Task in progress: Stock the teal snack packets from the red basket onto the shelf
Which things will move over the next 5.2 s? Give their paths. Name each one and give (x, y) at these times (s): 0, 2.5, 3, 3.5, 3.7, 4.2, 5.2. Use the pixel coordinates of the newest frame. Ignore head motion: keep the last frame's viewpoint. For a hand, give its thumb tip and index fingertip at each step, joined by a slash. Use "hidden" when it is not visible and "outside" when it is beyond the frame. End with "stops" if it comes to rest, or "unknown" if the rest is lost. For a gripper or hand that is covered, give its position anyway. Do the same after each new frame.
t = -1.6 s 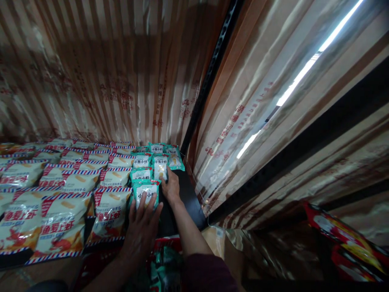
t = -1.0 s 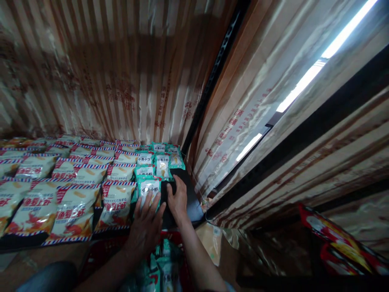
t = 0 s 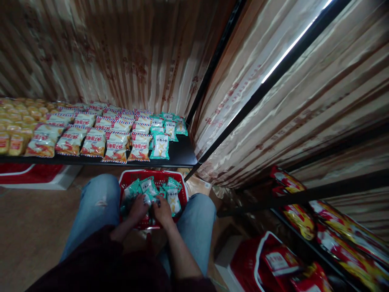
teal snack packet: (150, 200) (149, 195) (148, 196) (153, 194) (148, 192) (147, 196) (146, 197)
left hand: (144, 204)/(145, 197) (147, 191)/(144, 192) (143, 189)/(143, 192) (154, 194)/(150, 190) (153, 192)/(149, 189) (149, 193)/(146, 190) (146, 194)/(145, 191)

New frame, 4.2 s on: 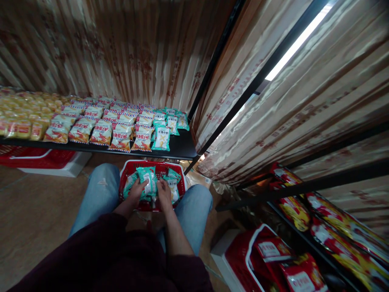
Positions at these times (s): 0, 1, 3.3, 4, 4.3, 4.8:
teal snack packet: (148, 182) (148, 183) (165, 177) (174, 165) (181, 158) (185, 144)
left hand: (150, 179)/(148, 177) (148, 180)/(147, 178) (160, 184)/(160, 175) (167, 176)/(168, 168) (173, 168)/(174, 159) (179, 154)/(180, 146)

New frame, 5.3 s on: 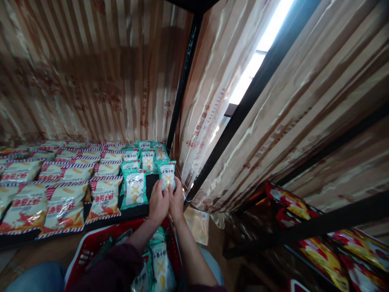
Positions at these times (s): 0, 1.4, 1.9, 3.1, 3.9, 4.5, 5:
teal snack packet: (168, 178) (166, 158) (165, 158) (165, 156) (166, 157) (165, 156) (164, 154)
left hand: (165, 188)/(163, 179) (166, 162)/(165, 159) (166, 165)/(165, 163) (165, 165)/(167, 163) unknown
right hand: (172, 185)/(174, 178) (169, 167)/(172, 160) (168, 167)/(171, 159) (167, 165)/(169, 157) (166, 167)/(169, 158) (164, 167)/(167, 160) (163, 166)/(166, 159)

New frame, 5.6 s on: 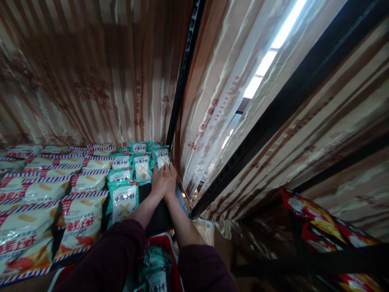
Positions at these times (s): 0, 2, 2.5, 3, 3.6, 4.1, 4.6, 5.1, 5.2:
teal snack packet: (162, 159) (159, 167) stops
left hand: (169, 176)/(173, 164) outside outside outside outside outside outside outside outside
right hand: (163, 173)/(162, 165) outside/(123, 290) outside/(124, 289) outside/(130, 285) outside outside outside outside outside

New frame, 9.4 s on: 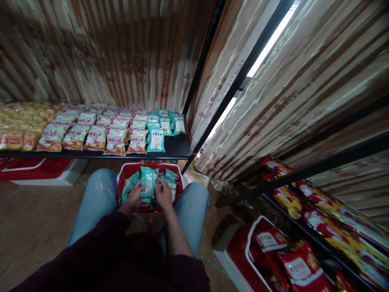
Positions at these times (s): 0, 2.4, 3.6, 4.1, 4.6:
teal snack packet: (148, 182) (170, 169) (180, 144) (182, 136) (183, 132)
left hand: (149, 182)/(147, 177) (166, 173)/(163, 171) (175, 150)/(172, 146) (177, 143)/(175, 139) (180, 138)/(177, 135)
right hand: (157, 186)/(156, 179) (175, 176)/(175, 171) (182, 156)/(186, 149) (183, 149)/(187, 140) (183, 145)/(185, 136)

